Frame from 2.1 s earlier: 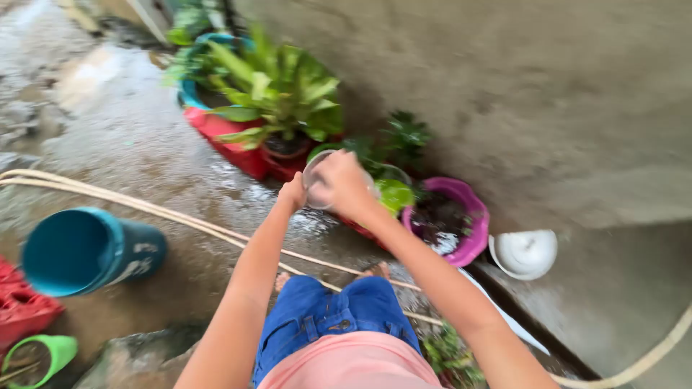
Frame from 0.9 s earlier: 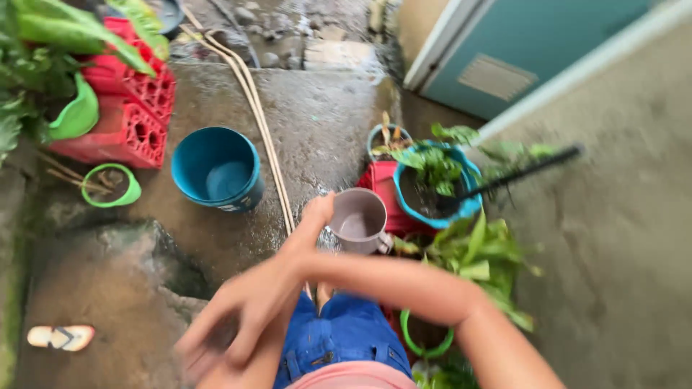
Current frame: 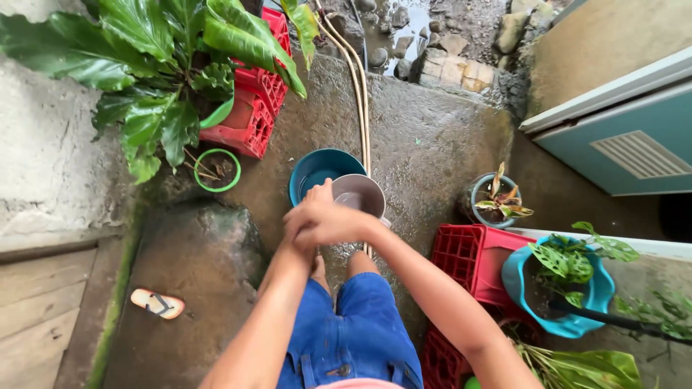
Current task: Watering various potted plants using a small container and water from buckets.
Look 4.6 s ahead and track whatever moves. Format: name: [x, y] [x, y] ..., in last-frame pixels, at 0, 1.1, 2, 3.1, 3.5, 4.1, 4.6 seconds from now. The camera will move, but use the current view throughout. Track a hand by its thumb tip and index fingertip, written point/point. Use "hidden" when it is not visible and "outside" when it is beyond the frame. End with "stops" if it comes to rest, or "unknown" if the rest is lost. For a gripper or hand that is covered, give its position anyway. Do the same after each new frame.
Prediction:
gray-pink plastic water dipper: [359, 199] [329, 178] [317, 190] [414, 241] [437, 373] outside outside
teal plastic bucket: [322, 176] [332, 190] [333, 187] [333, 189] [333, 189] hidden hidden
left hand: [336, 204]/[328, 189] [297, 174]/[298, 167] [297, 171]/[300, 165] [396, 223]/[406, 208] [437, 349]/[459, 350] outside outside
right hand: [302, 246]/[293, 241] [323, 196]/[327, 189] [325, 195]/[328, 198] [422, 270]/[415, 273] outside outside outside

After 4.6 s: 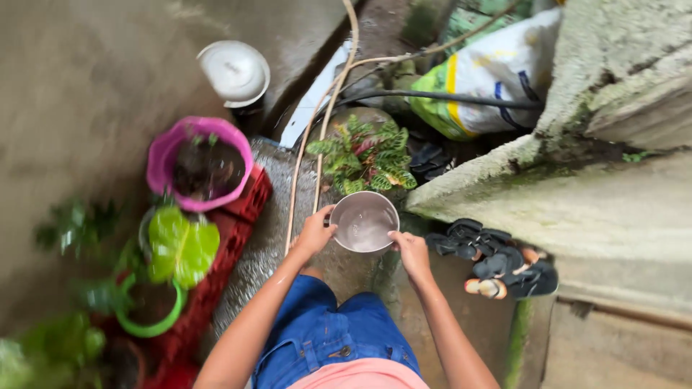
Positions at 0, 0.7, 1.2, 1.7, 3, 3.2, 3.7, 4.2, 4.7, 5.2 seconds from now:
gray-pink plastic water dipper: [364, 223] [414, 140] [435, 104] [444, 88] [467, 63] [468, 66] [447, 90] [444, 175] [445, 364] outside
left hand: [335, 225]/[336, 205] [384, 131]/[388, 135] [395, 128]/[394, 133] [398, 121]/[403, 124] [410, 125]/[409, 129] [416, 125]/[414, 130] [400, 116]/[404, 120] [441, 144]/[450, 148] [454, 331]/[470, 332] outside
right hand: [392, 234]/[391, 246] [432, 143]/[435, 164] [447, 95]/[453, 121] [448, 80]/[455, 104] [424, 66]/[441, 78] [420, 75]/[437, 82] [429, 90]/[432, 103] [448, 200]/[434, 202] outside/[415, 385] outside

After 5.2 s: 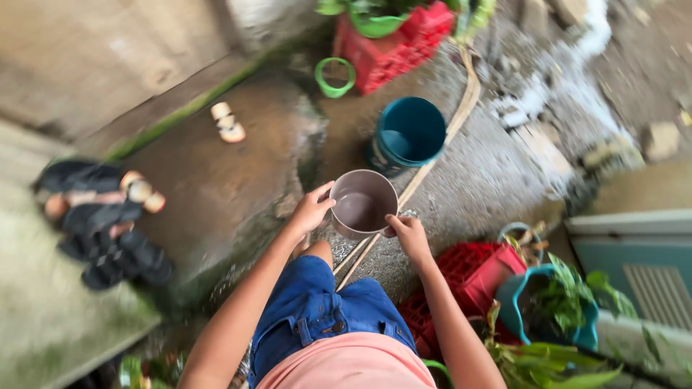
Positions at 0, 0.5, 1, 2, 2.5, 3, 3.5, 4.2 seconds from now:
gray-pink plastic water dipper: [363, 203] [431, 142] [458, 103] [407, 143] [400, 163] [414, 120] [441, 86] [441, 10]
teal plastic bucket: [409, 135] [409, 135] [409, 135] [421, 137] [429, 138] [415, 138] [408, 137] [408, 137]
left hand: [333, 201]/[332, 180] [407, 129]/[413, 118] [437, 91]/[441, 90] [415, 102]/[413, 97] [433, 101]/[430, 99] [410, 100]/[409, 98] [424, 69]/[428, 82] [406, 2]/[413, 23]
right hand: [390, 216]/[386, 227] [448, 161]/[440, 171] [474, 117]/[468, 129] [398, 153]/[399, 155] [397, 156]/[397, 156] [423, 132]/[420, 130] [461, 92]/[456, 90] [476, 1]/[474, 10]

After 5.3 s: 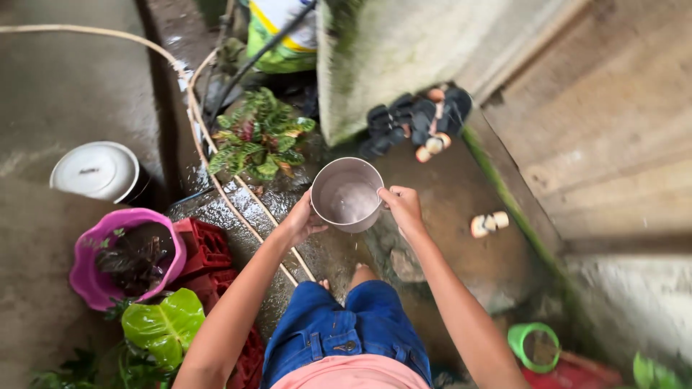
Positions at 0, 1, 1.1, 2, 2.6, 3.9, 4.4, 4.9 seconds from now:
gray-pink plastic water dipper: [348, 194] [244, 63] [234, 46] outside outside [303, 69] [415, 192] [490, 370]
left hand: [312, 186]/[326, 193] [242, 105]/[246, 104] [239, 97]/[244, 96] [255, 85]/[261, 85] [236, 96]/[242, 98] [277, 64]/[281, 64] [392, 169]/[397, 165] [484, 326]/[489, 324]
right hand: [380, 190]/[385, 204] [248, 49]/[267, 57] [235, 36]/[257, 44] [208, 1]/[234, 3] [188, 20]/[206, 8] [327, 70]/[326, 88] [434, 212]/[425, 225] outside

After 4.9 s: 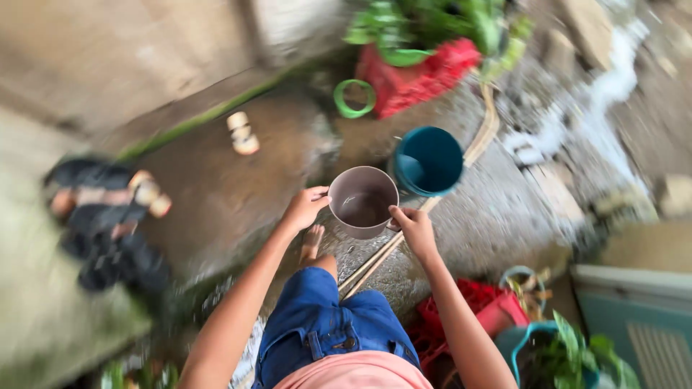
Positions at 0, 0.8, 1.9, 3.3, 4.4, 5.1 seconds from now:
gray-pink plastic water dipper: [363, 202] [469, 156] [437, 177] [639, 202] outside outside
teal plastic bucket: [426, 162] [426, 162] [425, 167] [662, 209] outside outside
left hand: [329, 199]/[327, 190] [443, 133]/[444, 134] [407, 142]/[407, 137] [683, 160]/[661, 162] outside outside
right hand: [394, 207]/[393, 221] [488, 171]/[483, 180] [444, 181]/[442, 188] outside/[691, 263] outside outside

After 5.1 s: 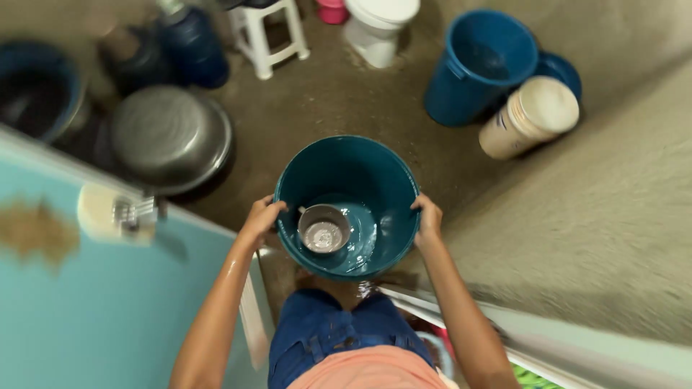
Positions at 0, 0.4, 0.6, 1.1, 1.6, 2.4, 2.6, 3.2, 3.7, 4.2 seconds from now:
gray-pink plastic water dipper: [324, 229] [348, 125] [369, 91] [413, 29] [451, 59] [449, 137] [457, 130] [435, 162] [488, 108] [511, 43]
teal plastic bucket: [347, 207] [370, 106] [388, 67] [431, 18] [464, 61] [447, 143] [457, 139] [462, 128] stops
left hand: [283, 207]/[286, 200] [321, 88]/[324, 86] [346, 48]/[347, 49] [400, 1]/[404, 6] [457, 32]/[460, 39] [460, 116]/[465, 122] [462, 118]/[468, 122] [472, 118]/[482, 122] [483, 93]/[497, 94] [511, 27]/[525, 28]
right hand: [414, 205]/[410, 194] [424, 130]/[422, 132] [433, 100]/[435, 93] [456, 56]/[462, 54] [462, 98]/[468, 104] [429, 172]/[432, 177] [441, 160]/[453, 169] [439, 161]/[431, 170] [476, 107]/[491, 111] [509, 41]/[531, 45]

